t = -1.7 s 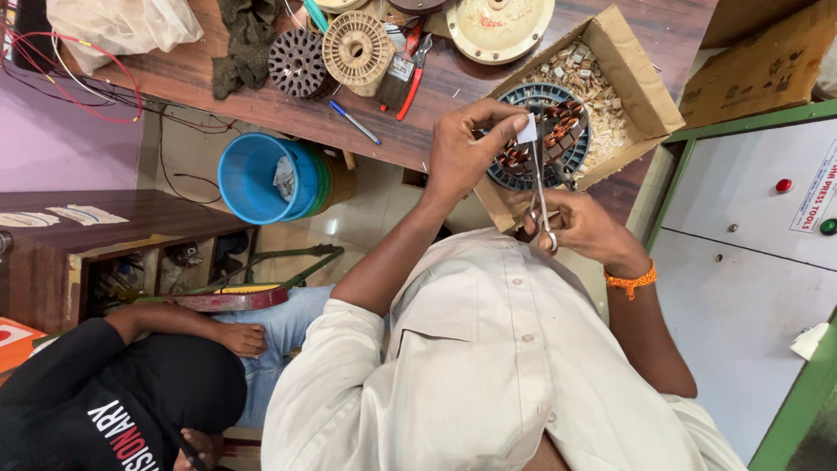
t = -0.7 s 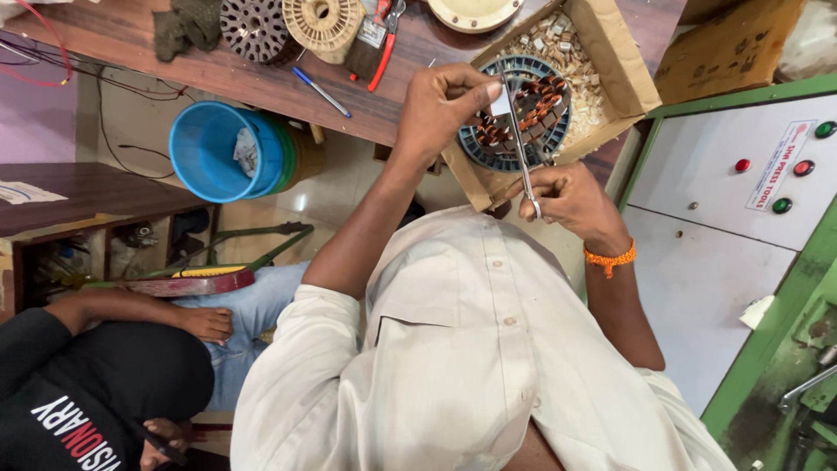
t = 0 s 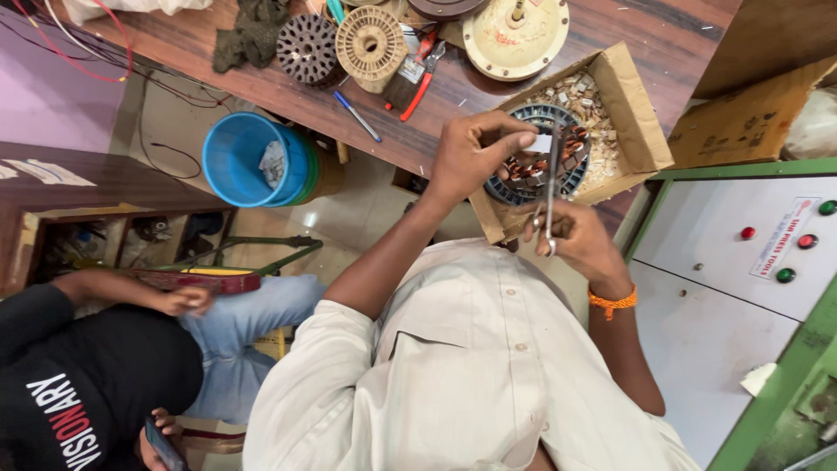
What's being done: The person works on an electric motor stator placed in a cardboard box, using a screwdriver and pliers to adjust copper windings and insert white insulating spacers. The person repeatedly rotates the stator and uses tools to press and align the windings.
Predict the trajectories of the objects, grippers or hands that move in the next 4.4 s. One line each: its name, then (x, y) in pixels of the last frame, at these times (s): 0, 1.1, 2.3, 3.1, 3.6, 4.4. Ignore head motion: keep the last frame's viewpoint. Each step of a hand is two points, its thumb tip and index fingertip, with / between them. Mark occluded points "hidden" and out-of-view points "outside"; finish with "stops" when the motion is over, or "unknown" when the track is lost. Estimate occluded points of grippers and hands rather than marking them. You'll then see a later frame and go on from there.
metal scissors: (551, 190) (544, 187) (614, 234) (661, 215) (543, 198) (540, 206)
small white insulating paper piece: (539, 144) (537, 142) (482, 155) (491, 168) (518, 174) (525, 175)
left hand: (524, 137)/(530, 131) (529, 136)/(532, 137) (473, 154)/(473, 149) (482, 172)/(481, 158) (511, 170)/(517, 165) (520, 170)/(524, 169)
right hand: (530, 252)/(522, 213) (526, 251)/(519, 218) (600, 242)/(604, 234) (628, 221)/(641, 209) (539, 269)/(531, 240) (540, 278)/(541, 264)

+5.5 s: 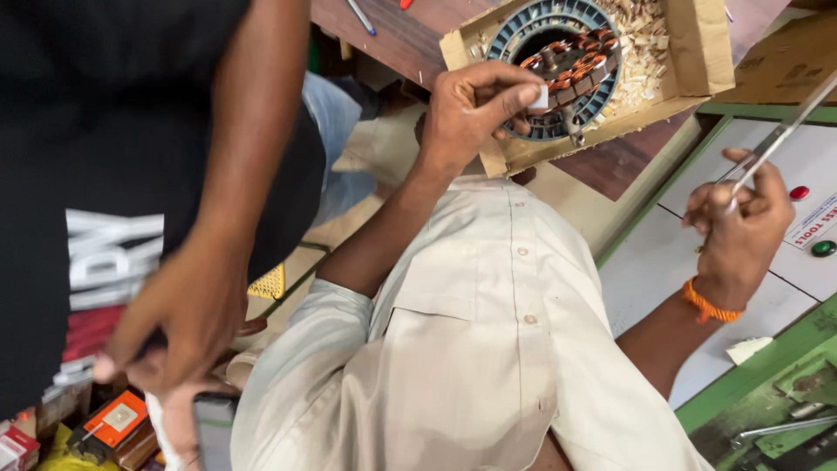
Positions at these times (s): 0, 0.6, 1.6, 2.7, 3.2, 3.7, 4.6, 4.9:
metal scissors: (774, 141) (576, 149) hidden (678, 36) stops
small white insulating paper piece: (539, 97) (572, 117) (478, 115) (420, 6) (406, 53) (431, 84) (488, 63) (499, 45)
shallow cardboard box with scraps: (588, 72) (588, 72) (588, 72) (535, 39) (545, 42) stops
left hand: (530, 90)/(537, 80) (568, 109)/(570, 110) (473, 112)/(473, 104) (414, 1)/outside (399, 51)/(404, 49) (427, 79)/(436, 74) (477, 58)/(474, 46) (495, 56)/(499, 31)
right hand: (701, 185)/(714, 163) (545, 230)/(539, 167) (713, 56)/(728, 37) (578, 111)/(565, 107) (410, 59)/(417, 41) (433, 92)/(432, 91) (496, 58)/(512, 48) (506, 47)/(513, 41)

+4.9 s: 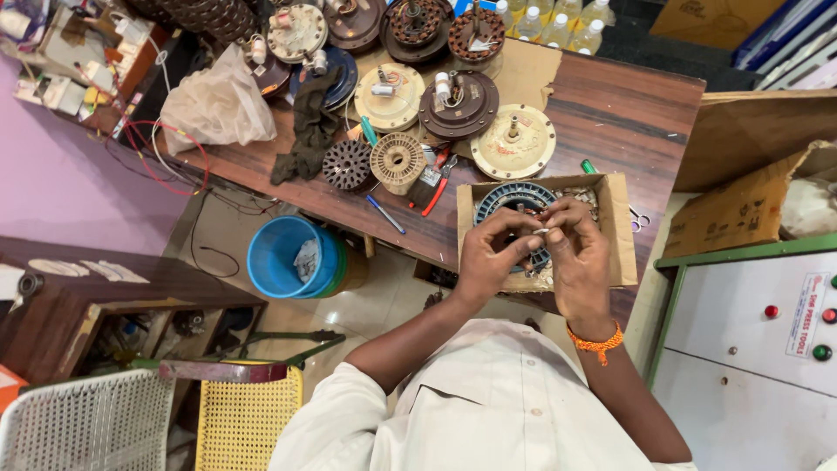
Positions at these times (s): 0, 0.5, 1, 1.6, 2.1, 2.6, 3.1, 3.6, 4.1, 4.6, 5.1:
small white insulating paper piece: (543, 232) (557, 241) (554, 249) (558, 269) (540, 267) (515, 280) (534, 253) (551, 228) (536, 227) (538, 226) (551, 197)
copper-wound stator with shaft: (523, 220) (523, 220) (523, 220) (523, 220) (523, 220) (523, 220) (523, 220) (530, 229) (525, 203) (526, 201) (530, 198)
left hand: (541, 239)/(540, 225) (550, 242)/(556, 225) (547, 252)/(546, 245) (549, 265)/(552, 264) (533, 268)/(533, 263) (518, 284)/(518, 266) (520, 299)/(522, 285) (530, 242)/(541, 201) (534, 220)/(527, 162) (532, 212)/(538, 183) (536, 213)/(542, 185)
right hand: (550, 232)/(550, 229) (565, 235)/(565, 227) (560, 251)/(563, 239) (563, 269)/(571, 269) (543, 264)/(542, 261) (519, 284)/(523, 280) (531, 296)/(531, 301) (560, 242)/(563, 242) (540, 227)/(546, 226) (540, 224)/(549, 225) (558, 200)/(563, 194)

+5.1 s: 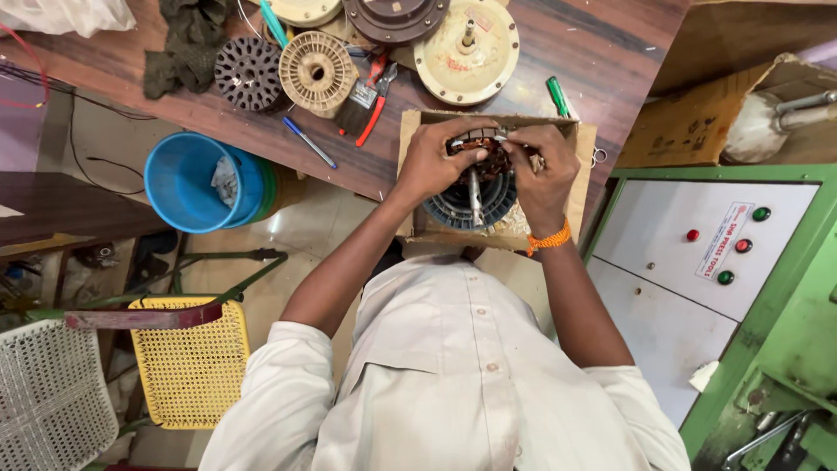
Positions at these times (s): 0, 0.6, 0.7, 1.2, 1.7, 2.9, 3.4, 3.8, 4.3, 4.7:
small white insulating paper piece: (501, 139) (492, 148) (490, 150) (492, 156) (491, 178) (486, 162) (490, 177) (470, 221) (464, 211) (468, 216)
copper-wound stator with shaft: (476, 144) (474, 153) (472, 154) (468, 157) (478, 170) (470, 158) (478, 170) (458, 208) stops
left hand: (483, 156)/(492, 122) (486, 162)/(493, 129) (484, 163)/(491, 130) (485, 167)/(490, 123) (483, 185)/(493, 156) (489, 170)/(496, 138) (483, 186)/(498, 153) (451, 233)/(467, 187) (464, 192)/(463, 190) (460, 228)/(461, 191)
right hand: (508, 142)/(515, 137) (505, 154)/(503, 140) (502, 156)/(498, 142) (499, 160)/(500, 151) (504, 182)/(504, 178) (495, 168)/(487, 163) (496, 180)/(491, 178) (470, 225)/(479, 187) stops

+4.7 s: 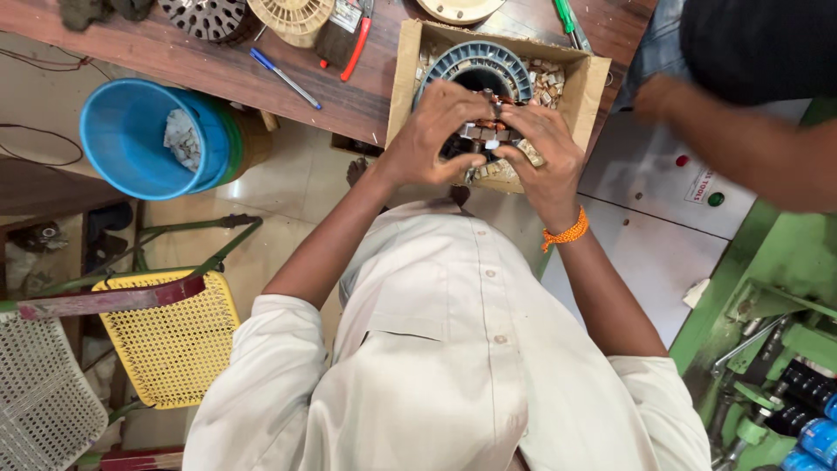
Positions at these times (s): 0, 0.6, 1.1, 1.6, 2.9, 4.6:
copper-wound stator with shaft: (481, 130) (480, 124) (480, 124) (483, 123) (483, 124) (492, 112)
left hand: (485, 158)/(485, 114) (492, 146)/(481, 109) (498, 153)/(482, 114) (503, 149)/(484, 113) (491, 144)/(485, 116) (446, 225)/(444, 201)

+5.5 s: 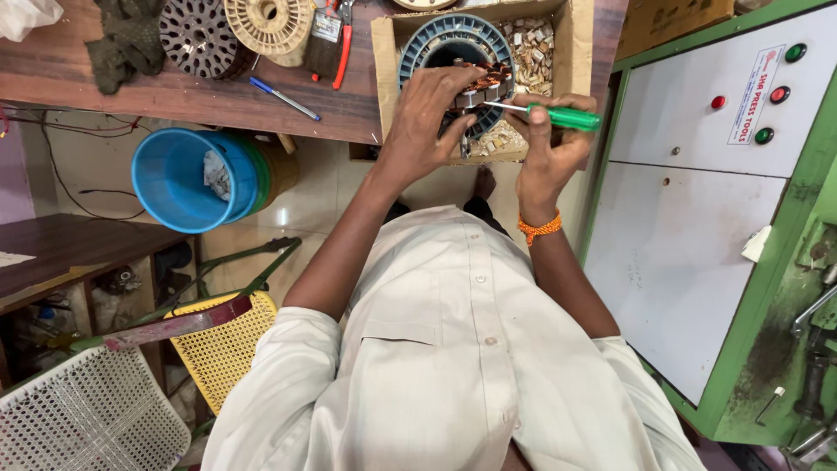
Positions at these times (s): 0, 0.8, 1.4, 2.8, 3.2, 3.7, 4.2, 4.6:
green-handled screwdriver: (560, 116) (544, 124) (583, 87) (579, 86) (563, 119) (535, 153) (548, 149) (584, 120)
left hand: (473, 120)/(477, 68) (484, 110)/(481, 69) (473, 113)/(476, 79) (457, 109)/(466, 77) (460, 115)/(473, 75) (478, 121)/(483, 80) (486, 118)/(491, 79) (488, 122)/(492, 64)
right hand: (539, 104)/(554, 102) (504, 117)/(506, 108) (549, 82)/(544, 75) (524, 94)/(536, 85) (514, 114)/(523, 107) (498, 126)/(506, 120) (506, 127)/(510, 122) (530, 108)/(536, 104)

